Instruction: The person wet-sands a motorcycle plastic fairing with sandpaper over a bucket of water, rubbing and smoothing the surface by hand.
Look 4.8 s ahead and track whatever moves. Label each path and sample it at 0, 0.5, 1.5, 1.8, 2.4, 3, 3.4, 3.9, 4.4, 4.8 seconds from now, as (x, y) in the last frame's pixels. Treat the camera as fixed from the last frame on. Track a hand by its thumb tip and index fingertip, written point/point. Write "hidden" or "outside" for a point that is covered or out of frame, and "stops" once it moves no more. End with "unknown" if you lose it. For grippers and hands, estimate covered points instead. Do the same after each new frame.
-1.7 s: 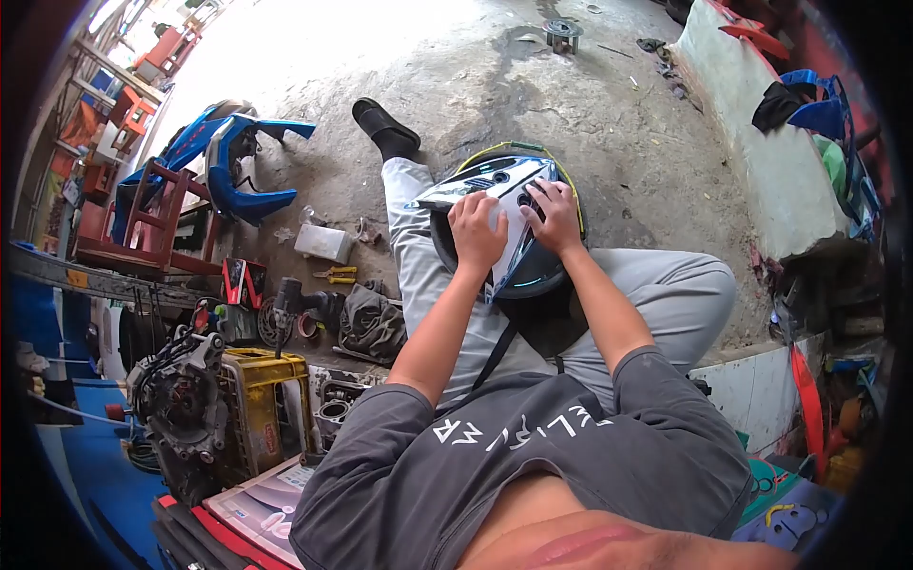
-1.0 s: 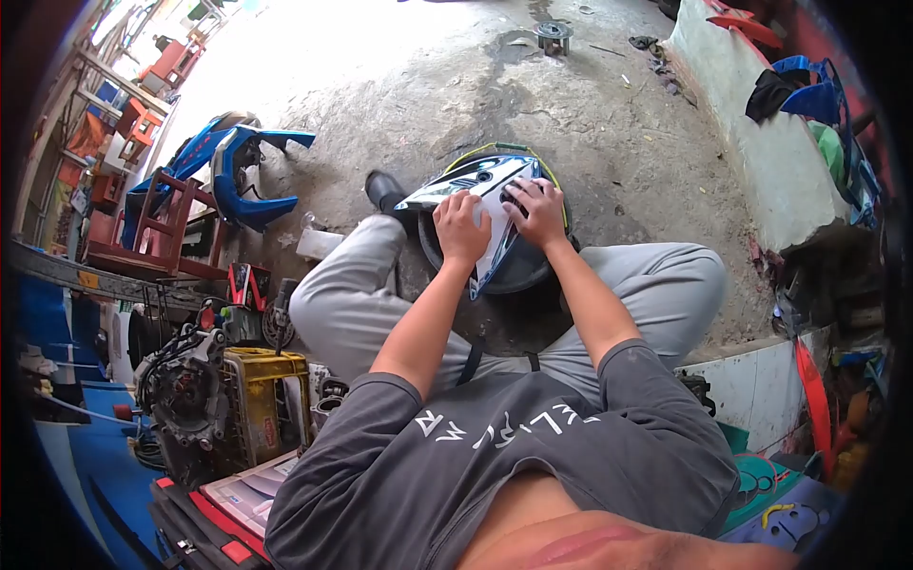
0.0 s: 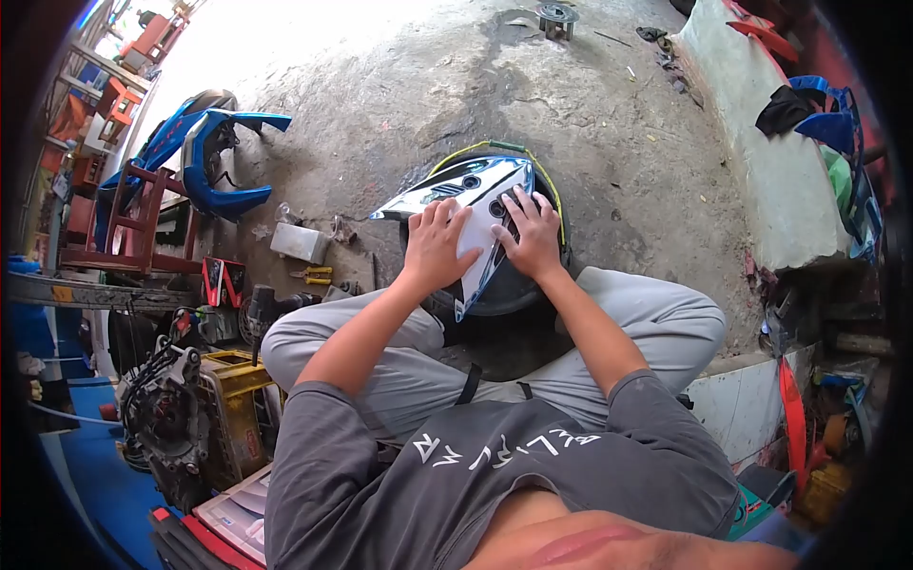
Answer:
small dark sandpaper piece: (509, 198) (503, 199) (515, 195) (514, 197) (512, 198) (504, 209) (509, 206) (497, 215) (496, 215) (511, 201)
left hand: (476, 249)/(466, 208) (476, 249)/(468, 208) (473, 264)/(475, 221) stops
right hand: (492, 229)/(505, 198) (492, 228)/(502, 198) (493, 224)/(502, 199) (494, 226)/(501, 201) (492, 228)/(499, 202) (490, 232)/(496, 204) (492, 230)/(505, 200) (487, 239)/(494, 209) (487, 242)/(492, 211) (494, 227)/(506, 200)

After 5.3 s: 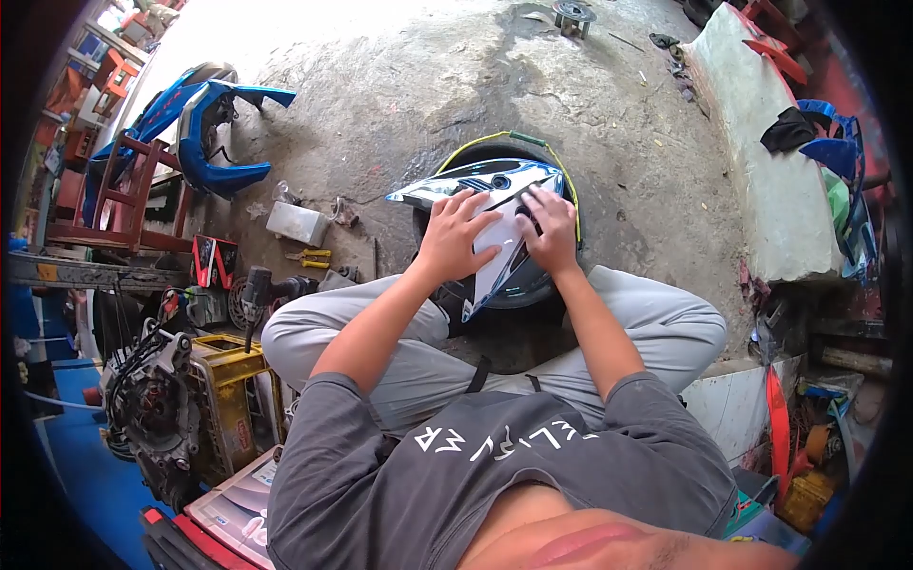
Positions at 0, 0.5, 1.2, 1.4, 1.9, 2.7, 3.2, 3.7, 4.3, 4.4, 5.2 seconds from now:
small dark sandpaper piece: (531, 194) (519, 204) (514, 210) (524, 206) (518, 210) (525, 205) (527, 193) (532, 190) (533, 186) (512, 201) (493, 216)
right hand: (513, 221)/(524, 195) (511, 226)/(518, 202) (506, 236)/(508, 212) (513, 227)/(519, 207) (516, 229)/(514, 214) (513, 225)/(519, 203) (527, 211)/(536, 193) (535, 206)/(542, 190) (525, 213)/(535, 194) (516, 224)/(525, 202) (494, 230)/(503, 211)

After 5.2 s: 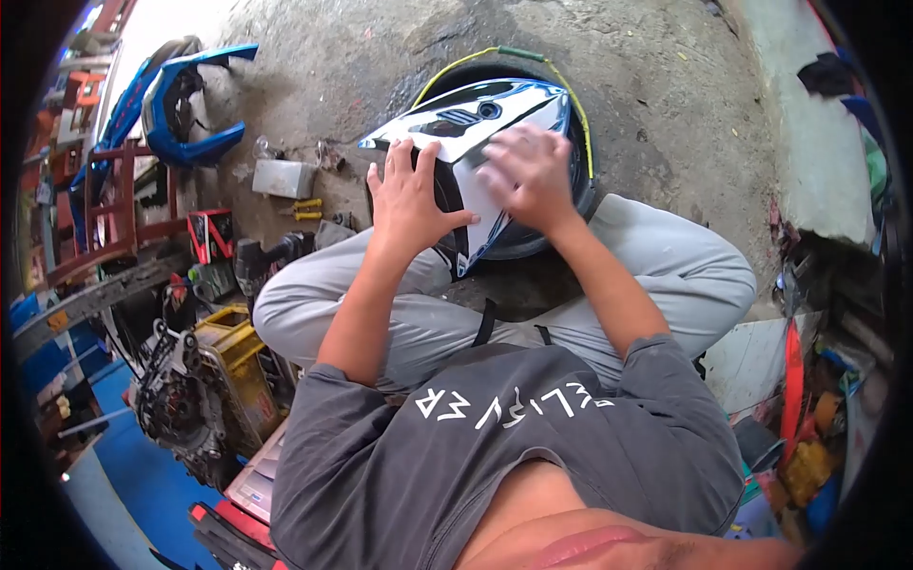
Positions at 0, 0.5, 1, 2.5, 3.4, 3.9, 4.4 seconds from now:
small dark sandpaper piece: (481, 157) (549, 109) (511, 132) (525, 117) (537, 115) (543, 115) (526, 114)
right hand: (483, 175)/(493, 149) (529, 124)/(540, 113) (499, 153)/(504, 142) (522, 130)/(539, 118) (503, 149)/(520, 134) (523, 136)/(541, 117) (512, 137)/(527, 125)

